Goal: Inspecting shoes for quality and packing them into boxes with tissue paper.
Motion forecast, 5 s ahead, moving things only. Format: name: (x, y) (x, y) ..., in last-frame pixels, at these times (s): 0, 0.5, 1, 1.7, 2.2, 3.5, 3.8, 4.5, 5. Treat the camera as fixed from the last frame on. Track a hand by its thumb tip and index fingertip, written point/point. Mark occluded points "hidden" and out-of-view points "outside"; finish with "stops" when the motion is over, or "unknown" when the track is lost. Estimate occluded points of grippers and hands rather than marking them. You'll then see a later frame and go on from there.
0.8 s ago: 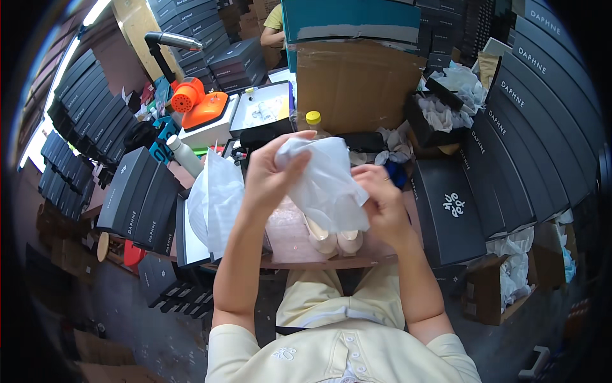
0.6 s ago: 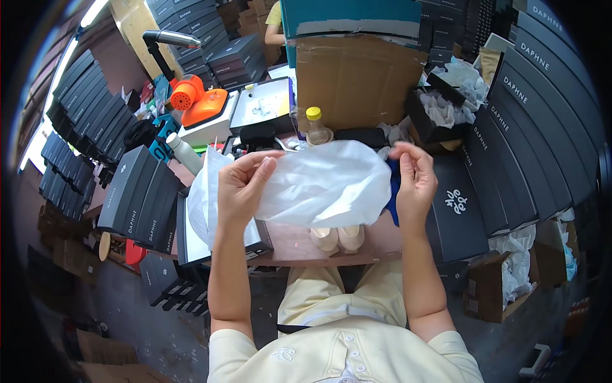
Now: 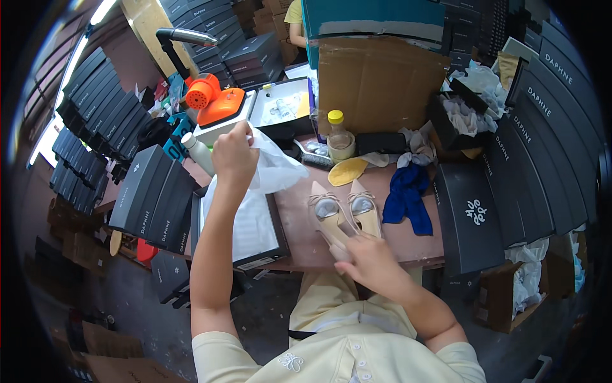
white shoe dust bag: (271, 166) (315, 188) (321, 212) (306, 198) (299, 186) (267, 181) (224, 195) hidden hidden
white shoe dust bag: hidden hidden hidden hidden hidden (237, 225) (128, 172) (333, 173) (325, 203)
pale pink high-heeled shoe: (331, 218) (379, 232) (374, 241) hidden hidden hidden hidden hidden hidden
left hand: (246, 140)/(245, 133) (320, 161)/(314, 172) (332, 223)/(335, 206) (280, 248)/(290, 228) (297, 207)/(310, 195) (229, 191)/(226, 193) (133, 200)/(136, 197) (311, 196)/(315, 184) (259, 196)/(270, 163)
right hand: (347, 268)/(352, 252) (423, 279)/(417, 275) (390, 247)/(377, 250) (333, 252)/(328, 236) (373, 254)/(390, 233) (257, 222)/(272, 195) (240, 237)/(253, 205) (349, 200)/(346, 183) (385, 221)/(393, 197)

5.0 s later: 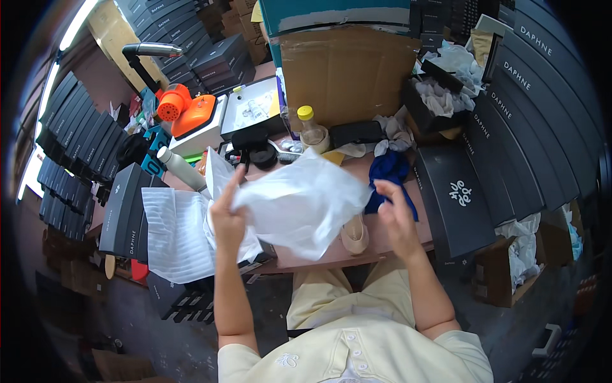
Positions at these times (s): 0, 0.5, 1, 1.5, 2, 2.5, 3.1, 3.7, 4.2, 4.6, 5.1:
white shoe dust bag: (301, 203) (258, 172) (335, 209) (331, 226) (297, 241) (313, 267) (348, 269) (309, 218) (255, 192) (222, 236) hidden
pale pink high-heeled shoe: (355, 233) (390, 247) (396, 275) (361, 243) hidden hidden hidden hidden hidden hidden hidden
white ribbed wrapping sheet: (189, 230) (189, 230) (189, 230) (189, 230) (189, 230) (189, 230) (189, 230) (214, 224) (201, 229) (253, 190) (237, 210)
left hand: (235, 203)/(241, 169) (309, 162)/(309, 149) (369, 240)/(383, 221) (305, 219)/(312, 204) (274, 189)/(288, 209) (261, 194)/(269, 209) (346, 240)/(354, 232) (291, 232)/(283, 213) (188, 231)/(184, 218) (239, 226)/(234, 205) (246, 239)/(238, 221)
right hand: (364, 214)/(370, 189) (458, 273)/(428, 264) (429, 268)/(409, 260) (365, 276)/(370, 262) (325, 258)/(329, 199) (347, 273)/(330, 241) (323, 258)/(339, 217) (289, 196)/(266, 198) (242, 159)/(224, 169) (195, 212)/(206, 209) (213, 207)/(212, 201)

